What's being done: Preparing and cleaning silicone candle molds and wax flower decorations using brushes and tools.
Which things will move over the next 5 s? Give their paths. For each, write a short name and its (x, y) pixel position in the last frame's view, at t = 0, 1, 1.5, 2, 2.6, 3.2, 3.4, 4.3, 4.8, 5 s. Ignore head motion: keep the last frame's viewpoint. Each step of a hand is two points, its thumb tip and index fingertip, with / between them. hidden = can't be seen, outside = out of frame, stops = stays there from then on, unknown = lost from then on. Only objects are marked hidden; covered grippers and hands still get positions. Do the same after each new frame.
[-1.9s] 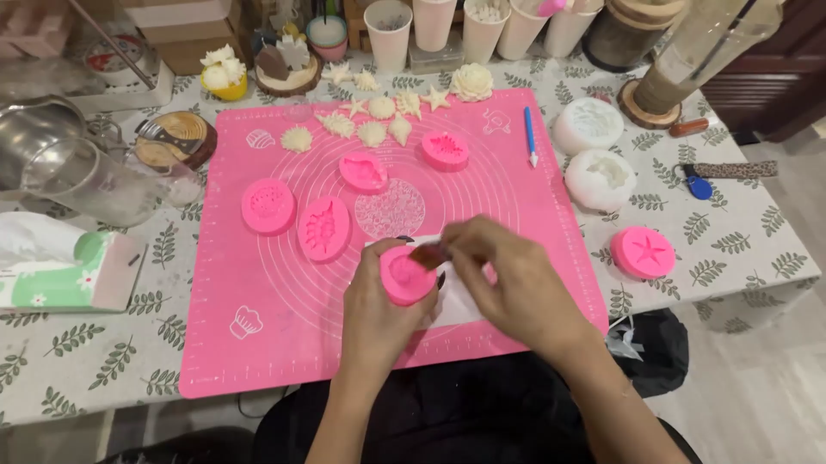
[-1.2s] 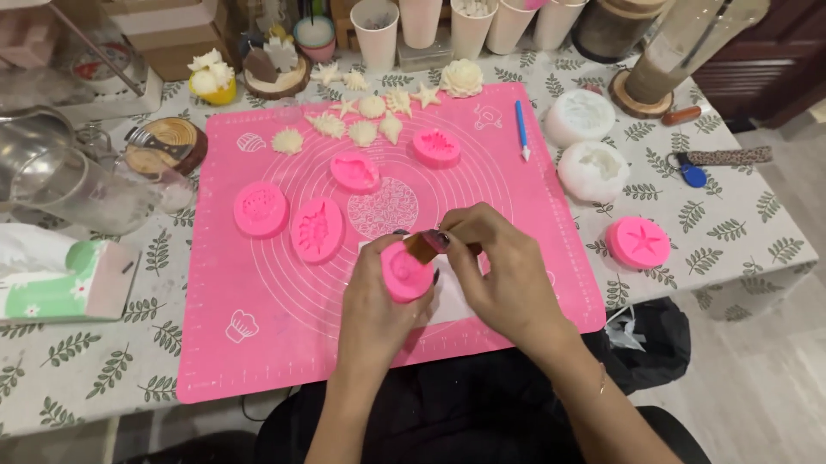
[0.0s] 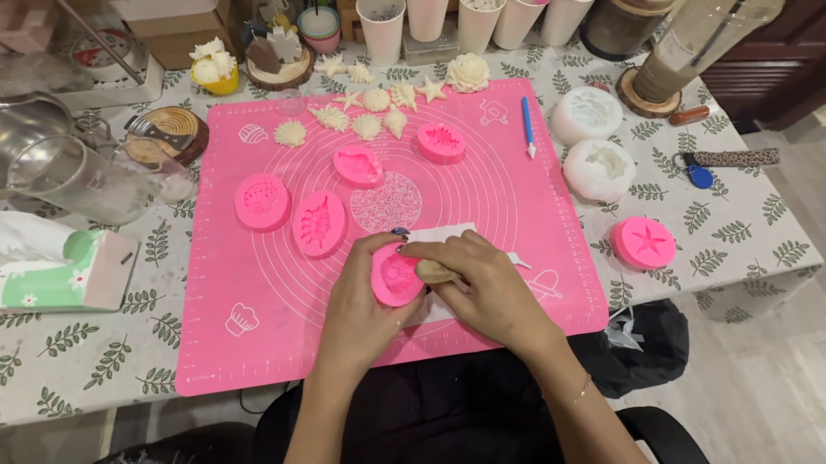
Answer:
round pink silicone flower mold: (396, 275) (400, 267) (401, 266) (382, 268) (376, 273) (399, 282) (409, 291) (419, 304) (421, 262) (422, 259)
flat wooden-handled brush: (436, 271) (465, 263) (428, 288) (450, 262) (492, 242) (461, 276) (467, 275) (474, 292) (473, 268) (464, 275)
left hand: (425, 290)/(392, 237) (429, 281)/(396, 236) (421, 294)/(401, 232) (415, 280)/(376, 236) (411, 282)/(370, 237) (441, 313)/(386, 232) (443, 314)/(419, 249) (457, 318)/(425, 258) (418, 278)/(377, 247) (404, 270)/(391, 252)
right hand: (429, 280)/(409, 250) (444, 264)/(447, 250) (417, 258)/(418, 244) (455, 268)/(445, 248) (468, 255)/(469, 253) (429, 278)/(418, 280) (439, 279)/(424, 273) (454, 291)/(430, 288) (449, 263)/(444, 237) (439, 262)/(452, 235)

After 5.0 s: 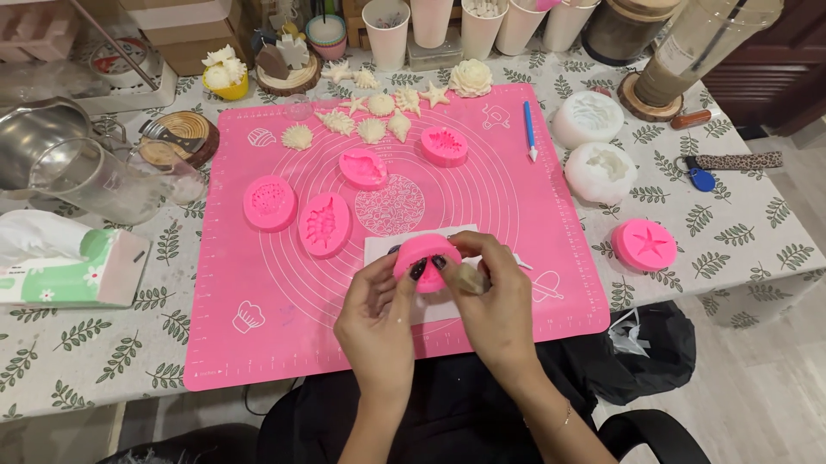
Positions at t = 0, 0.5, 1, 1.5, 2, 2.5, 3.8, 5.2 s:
round pink silicone flower mold: (427, 262) (433, 282) (406, 297) (367, 295) (370, 289) (365, 276) (391, 292) (384, 255)
flat wooden-handled brush: (469, 277) (482, 293) (437, 320) (428, 303) (432, 295) (521, 288) (469, 294) (492, 275)
left hand: (410, 272)/(397, 254) (401, 273)/(427, 270) (379, 274)/(409, 255) (333, 277)/(362, 261) (318, 275)/(372, 248) (327, 255)/(379, 247) (350, 265)/(397, 270) (397, 247)/(391, 241)
right hand: (444, 265)/(457, 239) (464, 270)/(442, 265) (428, 290)/(402, 288) (391, 294)/(391, 311) (406, 289)/(392, 294) (539, 243)/(470, 261) (420, 281)/(414, 285) (457, 259)/(452, 263)

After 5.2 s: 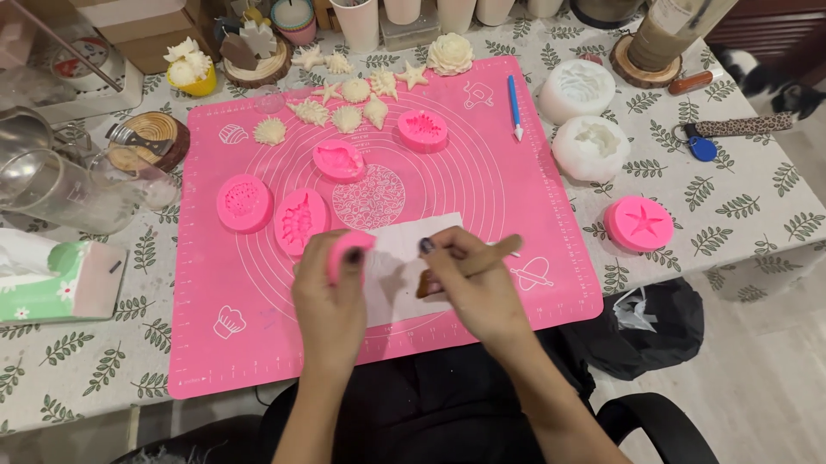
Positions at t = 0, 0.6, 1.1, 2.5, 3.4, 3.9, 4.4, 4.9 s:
round pink silicone flower mold: (348, 254) (361, 266) (365, 263) (350, 271) (375, 284) (373, 295) (384, 293) (360, 290)
flat wooden-handled brush: (469, 266) (471, 267) (451, 249) (426, 279) (443, 273) (437, 274) (439, 271) (428, 270)
left hand: (359, 246)/(357, 238) (323, 241)/(370, 256) (331, 247)/(359, 273) (320, 268)/(333, 241) (405, 315)/(366, 250) (396, 313)/(367, 262) (415, 323)/(371, 246) (381, 322)/(375, 252)
right hand: (430, 252)/(426, 255) (428, 270)/(426, 253) (406, 257)/(419, 260) (389, 279)/(382, 287) (411, 271)/(406, 286) (409, 273)/(392, 275) (408, 264)/(412, 279) (389, 279)/(378, 284)

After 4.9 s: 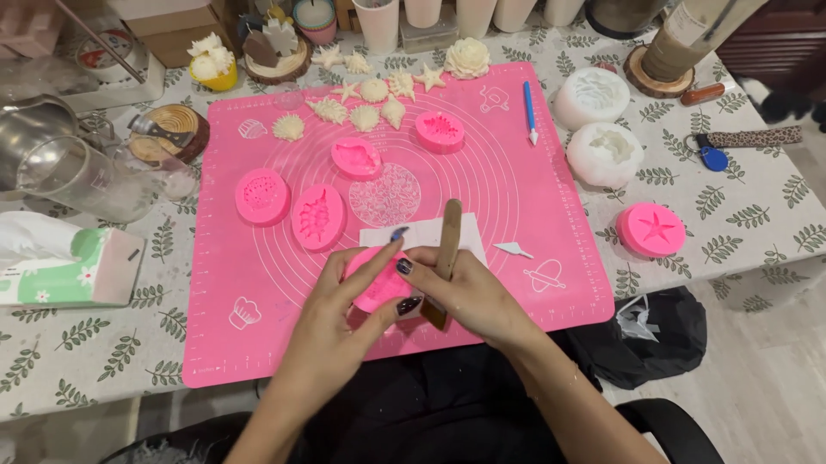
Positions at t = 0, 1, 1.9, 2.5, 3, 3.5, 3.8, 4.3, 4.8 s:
round pink silicone flower mold: (378, 280) (393, 295) (376, 297) (388, 283) (381, 286) (386, 286) (386, 286) (381, 268) (379, 274)
flat wooden-handled brush: (444, 263) (451, 272) (445, 274) (472, 249) (461, 254) (454, 244) (451, 237) stops
left hand: (399, 311)/(395, 242) (420, 324)/(392, 247) (383, 313)/(365, 279) (388, 298)/(370, 287) (382, 300)/(368, 289) (385, 302)/(372, 299) (386, 300)/(370, 298) (381, 283)/(369, 274) (382, 287)/(371, 282)
right hand: (406, 270)/(394, 275) (419, 285)/(404, 283) (405, 286)/(396, 291) (448, 261)/(445, 261) (432, 272)/(432, 277) (422, 264)/(434, 273) (419, 255)/(419, 263) (423, 252)/(437, 253) (423, 244)/(423, 248)

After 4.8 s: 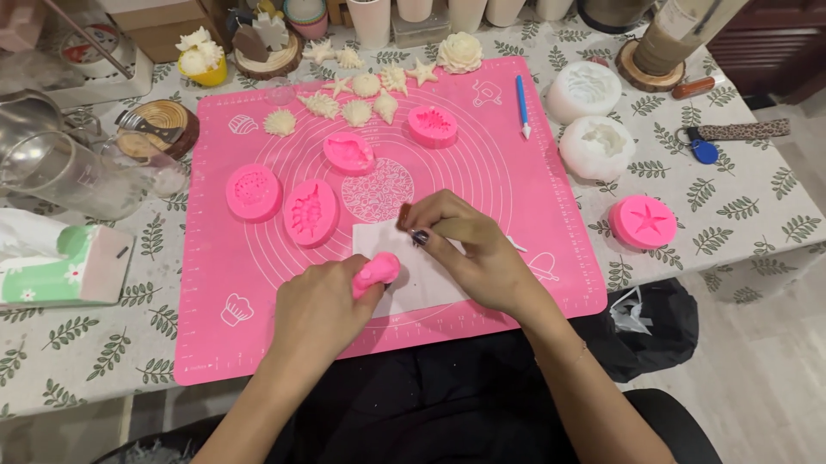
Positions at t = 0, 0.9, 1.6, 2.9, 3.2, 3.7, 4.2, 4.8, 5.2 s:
round pink silicone flower mold: (376, 272) (380, 275) (418, 270) (414, 269) (408, 280) (416, 284) (409, 256) (407, 276) (390, 285)
flat wooden-handled brush: (447, 227) (524, 197) (521, 206) stops
left hand: (378, 285)/(367, 280) (383, 290)/(368, 283) (438, 295)/(409, 235) (385, 258)/(402, 235) (380, 260)/(393, 242) (393, 267)/(384, 230) (399, 279)/(377, 228) (434, 295)/(401, 230) (409, 293)/(392, 246)
right hand: (419, 240)/(419, 244) (536, 220)/(537, 188) (431, 270)/(423, 249) (423, 256)/(421, 237) (426, 260)/(413, 267) (408, 272)/(403, 258) (424, 250)/(415, 249) (432, 259)/(413, 263) (417, 272)/(398, 276)

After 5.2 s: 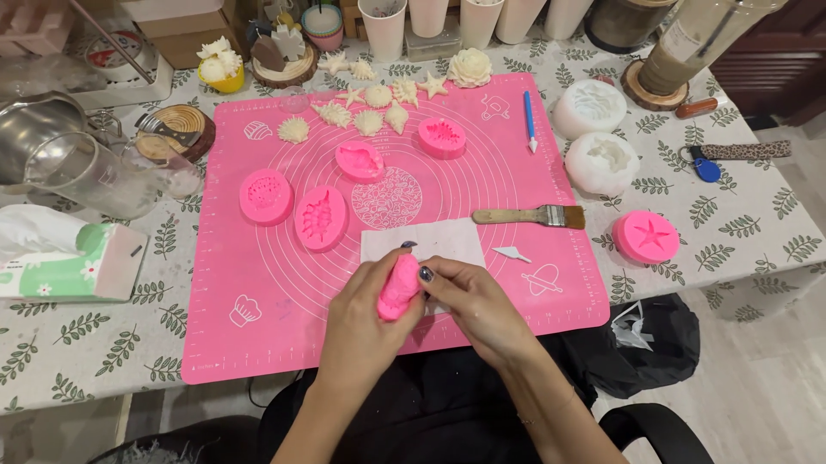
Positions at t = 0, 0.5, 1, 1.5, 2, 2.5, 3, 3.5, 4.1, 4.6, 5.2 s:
round pink silicone flower mold: (399, 286) (391, 283) (371, 289) (395, 266) (390, 251) (386, 251) (385, 257) (388, 259) (382, 265) (381, 269) (388, 269)
flat wooden-handled brush: (528, 217) (528, 217) (520, 208) (487, 208) (447, 240) (456, 241) (461, 245) (449, 247) (443, 254) (454, 253) (467, 248)
left hand: (417, 295)/(402, 248) (401, 289)/(389, 253) (375, 297)/(364, 287) (395, 275)/(386, 258) (392, 263)/(380, 242) (392, 263)/(380, 240) (401, 262)/(394, 256) (400, 267)/(393, 265) (396, 273)/(390, 268) (393, 277)/(387, 269) (405, 272)/(396, 266)
right hand: (425, 275)/(406, 278) (450, 261)/(451, 239) (530, 211)/(535, 198) (479, 208)/(476, 213) (436, 249)/(425, 255) (443, 243)/(428, 250) (444, 247)/(425, 248) (434, 254)/(416, 240) (429, 265)/(411, 251) (442, 265)/(430, 258) (438, 259)/(439, 254)

